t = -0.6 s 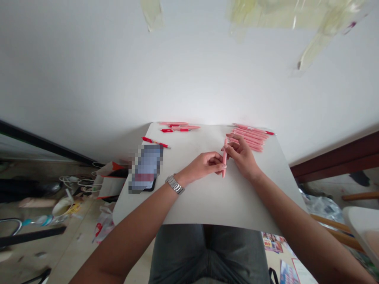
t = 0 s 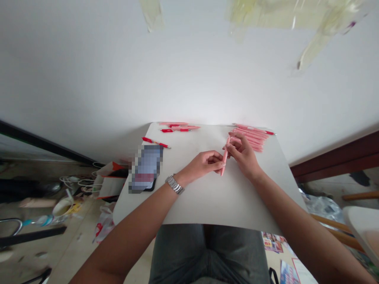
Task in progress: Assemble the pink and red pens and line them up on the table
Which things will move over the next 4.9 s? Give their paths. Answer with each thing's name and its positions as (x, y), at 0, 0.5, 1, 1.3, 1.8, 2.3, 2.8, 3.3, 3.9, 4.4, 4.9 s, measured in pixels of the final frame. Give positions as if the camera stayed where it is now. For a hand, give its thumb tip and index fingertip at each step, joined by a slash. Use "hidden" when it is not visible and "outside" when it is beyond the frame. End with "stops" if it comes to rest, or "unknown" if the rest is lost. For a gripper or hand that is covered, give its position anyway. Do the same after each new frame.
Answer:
pink pen: (226, 155) (225, 145) (216, 144) (213, 145) (213, 145) (217, 143) (227, 152) (228, 155) stops
left hand: (228, 165)/(227, 164) (216, 151)/(213, 147) (207, 142)/(202, 139) (204, 140)/(199, 139) (204, 140)/(200, 140) (208, 143)/(203, 142) (223, 158)/(219, 162) (227, 164)/(223, 164) stops
right hand: (227, 145)/(229, 135) (232, 142)/(236, 132) (226, 147)/(226, 145) (221, 153)/(222, 150) (220, 153)/(222, 150) (227, 146)/(229, 143) (235, 141)/(237, 134) (233, 143)/(232, 138) stops

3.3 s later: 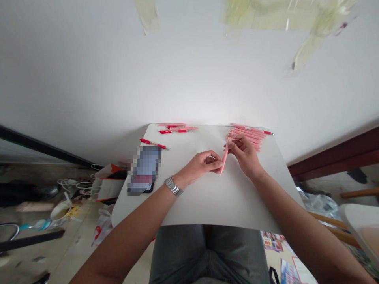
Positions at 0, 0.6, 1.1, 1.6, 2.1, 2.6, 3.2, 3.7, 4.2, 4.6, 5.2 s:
pink pen: (226, 155) (225, 156) (225, 156) (226, 155) (224, 152) (221, 145) (218, 152) (219, 150) (234, 146) (237, 147) (233, 142)
left hand: (225, 164)/(221, 164) (225, 165)/(221, 165) (225, 165)/(222, 166) (225, 166)/(222, 166) (221, 160)/(218, 157) (210, 148)/(206, 146) (211, 150)/(208, 145) (209, 149)/(206, 145) (205, 150)/(205, 147) (205, 149)/(205, 147) (210, 151)/(210, 149)
right hand: (230, 143)/(230, 138) (229, 143)/(230, 138) (230, 143)/(231, 138) (229, 144)/(231, 136) (231, 142)/(235, 133) (230, 144)/(234, 137) (220, 153)/(218, 150) (222, 152)/(222, 152) (236, 146)/(235, 146) (239, 147)/(238, 147) (231, 144)/(233, 145)

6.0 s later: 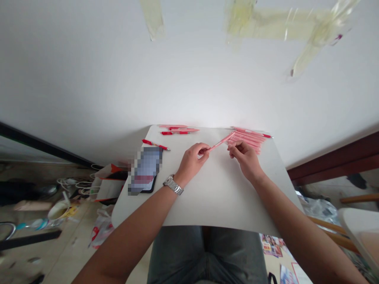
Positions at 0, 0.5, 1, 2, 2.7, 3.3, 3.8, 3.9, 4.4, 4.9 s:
pink pen: (221, 142) (222, 152) (224, 154) (243, 142) (242, 146) (243, 148) stops
right hand: (229, 146)/(231, 149) (223, 155)/(222, 150) (222, 156)/(220, 156) (246, 139)/(243, 139) (247, 139)/(245, 138) (247, 139)/(245, 137) (226, 151)/(232, 155) (223, 155)/(229, 158) stops

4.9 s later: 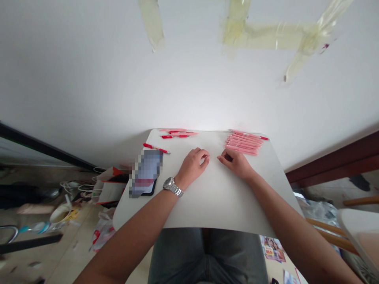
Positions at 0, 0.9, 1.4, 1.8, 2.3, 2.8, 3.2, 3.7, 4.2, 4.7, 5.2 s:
red pen with clear barrel: (157, 149) (157, 149) (159, 148) (159, 147) (168, 146) (197, 157) (207, 161) (204, 163) (211, 161) (217, 158) (219, 160)
small silver pen tip: (169, 153) hidden hidden hidden (182, 146) (201, 143) (205, 144) (207, 146) (205, 146) (206, 148) (207, 149)
left hand: (208, 158)/(209, 158) (181, 152)/(184, 150) (165, 155)/(169, 154) (166, 151)/(169, 152) (177, 148)/(181, 147) (203, 147)/(200, 145) (208, 146)/(206, 145) (207, 150)/(208, 147) (207, 151)/(206, 148) (206, 150)/(207, 146) (208, 153)/(210, 148)
right hand: (219, 158)/(225, 161) (219, 157)/(225, 161) (220, 157)/(226, 160) (220, 156)/(225, 160) (220, 156)/(225, 160) (220, 156)/(226, 160) (220, 157)/(225, 160) (216, 158)/(219, 162) (212, 163)/(211, 164) (218, 159)/(217, 163) (219, 157)/(214, 168)

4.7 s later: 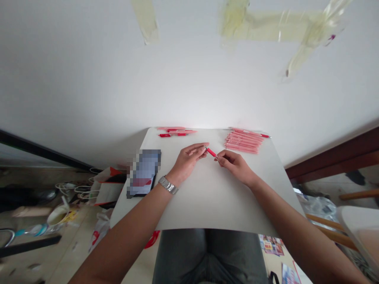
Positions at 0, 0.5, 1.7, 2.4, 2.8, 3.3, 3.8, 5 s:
left hand: (205, 149)/(207, 144) (207, 152)/(209, 147) (207, 149)/(213, 150) (208, 150)/(211, 147) (209, 152)/(212, 148) (209, 152)/(211, 149) stops

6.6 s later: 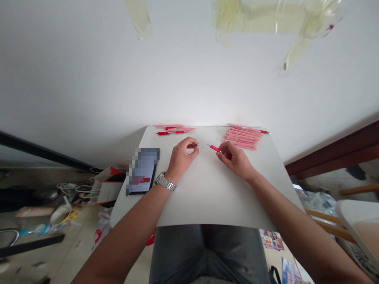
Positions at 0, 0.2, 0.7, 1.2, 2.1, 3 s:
left hand: (197, 148)/(198, 145) (194, 148)/(197, 146) (193, 150)/(196, 148) (193, 150)/(196, 148) (201, 146)/(202, 142) (207, 150)/(207, 148)

